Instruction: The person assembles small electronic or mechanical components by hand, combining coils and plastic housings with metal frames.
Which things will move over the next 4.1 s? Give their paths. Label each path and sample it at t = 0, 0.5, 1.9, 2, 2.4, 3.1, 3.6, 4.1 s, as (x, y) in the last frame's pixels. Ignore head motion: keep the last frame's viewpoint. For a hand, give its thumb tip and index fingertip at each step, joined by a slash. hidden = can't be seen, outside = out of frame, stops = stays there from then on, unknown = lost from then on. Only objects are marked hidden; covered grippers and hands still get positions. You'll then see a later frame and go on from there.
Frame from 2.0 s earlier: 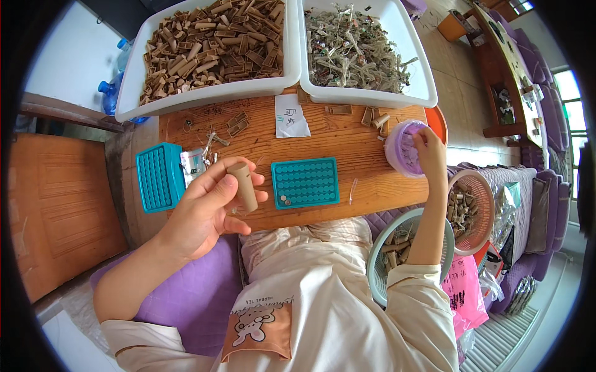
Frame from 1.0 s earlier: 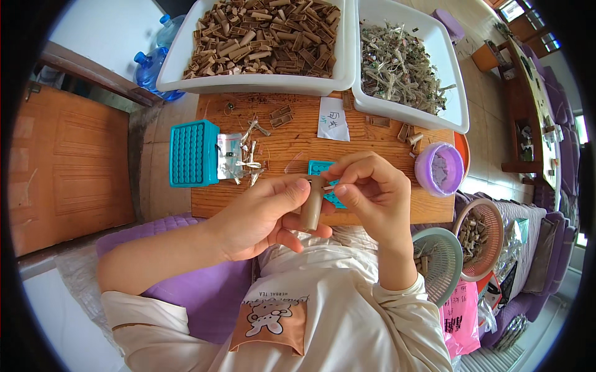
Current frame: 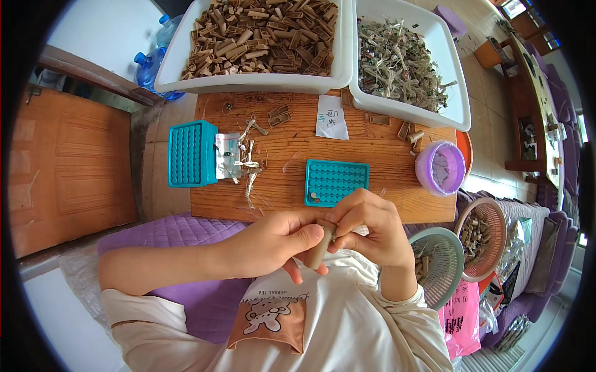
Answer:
brown half-round plastic housing: (319, 244) (321, 239) (314, 155) (317, 160) (295, 225) (288, 238) (281, 210) (298, 224)
metal switch frame with coiled wire: hidden hidden hidden hidden (438, 56) (423, 67) (418, 87) (322, 219)
left hand: (323, 227)/(337, 232) (330, 218)/(339, 224) (316, 161)/(314, 138) (319, 159)/(320, 140) (300, 200)/(312, 197) (298, 229)/(312, 229) (287, 216)/(304, 209) (305, 236)/(309, 204)
right hand: (334, 236)/(342, 231) (337, 232)/(340, 223) (395, 63)/(400, 65) (404, 57)/(405, 59) (464, 27)/(460, 26) (429, 58)/(428, 57) (424, 76)/(423, 75) (321, 227)/(332, 223)

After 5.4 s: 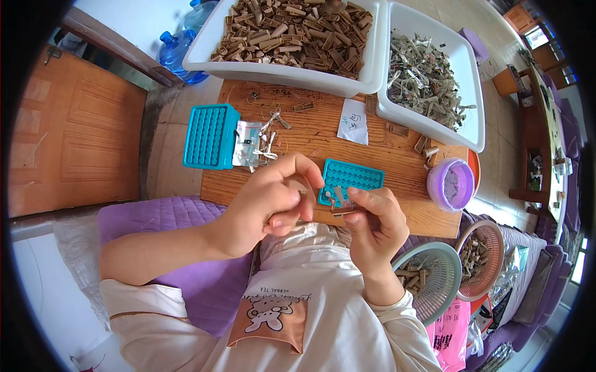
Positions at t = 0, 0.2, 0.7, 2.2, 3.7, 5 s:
brown half-round plastic housing: (296, 189) (294, 179) (318, 202) (305, 194) (307, 183) (311, 179)
metal switch frame with coiled wire: (343, 206) (343, 206) (333, 211) (313, 205) (304, 188) (307, 181)
left hand: (300, 204)/(320, 186) (301, 187)/(319, 173) (326, 235)/(326, 178) (317, 234)/(315, 181) (303, 199)/(316, 160) (309, 194)/(314, 164)
right hand: (337, 213)/(348, 193) (340, 207)/(349, 188) (333, 218)/(348, 207) (312, 221)/(318, 211) (351, 238)/(294, 173) (335, 200)/(334, 187)

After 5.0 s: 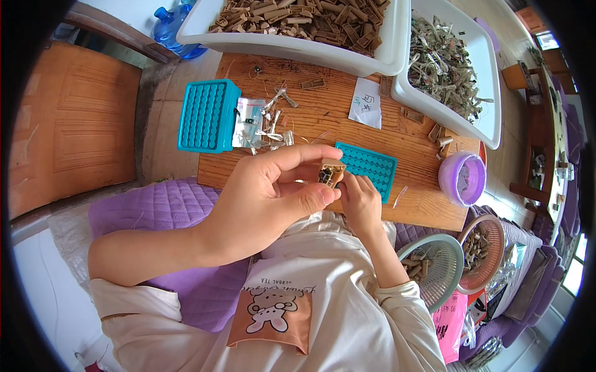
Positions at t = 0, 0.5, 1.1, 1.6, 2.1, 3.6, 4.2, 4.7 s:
brown half-round plastic housing: (331, 174) (331, 180) (332, 184) (337, 203) (329, 196) (324, 202) (338, 209) (336, 209)
metal switch frame with coiled wire: (325, 177) (328, 175) (329, 186) (335, 204) (326, 197) (330, 188) (340, 204) (338, 206)
left hand: (329, 194)/(332, 155) (330, 194)/(332, 157) (333, 201)/(339, 170) (334, 219)/(344, 190) (323, 209)/(340, 192) (330, 198)/(342, 184) (343, 214)/(351, 192) (337, 221)/(348, 199)
right hand: (344, 187)/(343, 173) (349, 186)/(351, 174) (331, 202)/(347, 195) (347, 208)/(359, 192) (341, 184)/(342, 176) (336, 207)/(346, 195) (347, 210)/(365, 201) (339, 214)/(354, 208)

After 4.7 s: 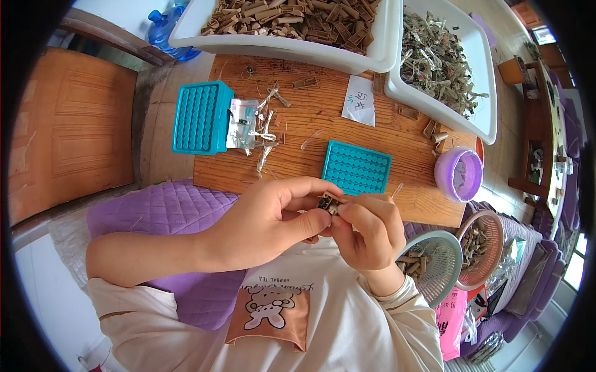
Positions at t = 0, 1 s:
brown half-round plastic housing: (327, 207) (324, 236)
metal switch frame with coiled wire: (329, 205) (330, 230)
left hand: (327, 219)/(339, 197) (330, 237)/(340, 230)
right hand: (330, 212)/(344, 207) (364, 197)/(363, 151)

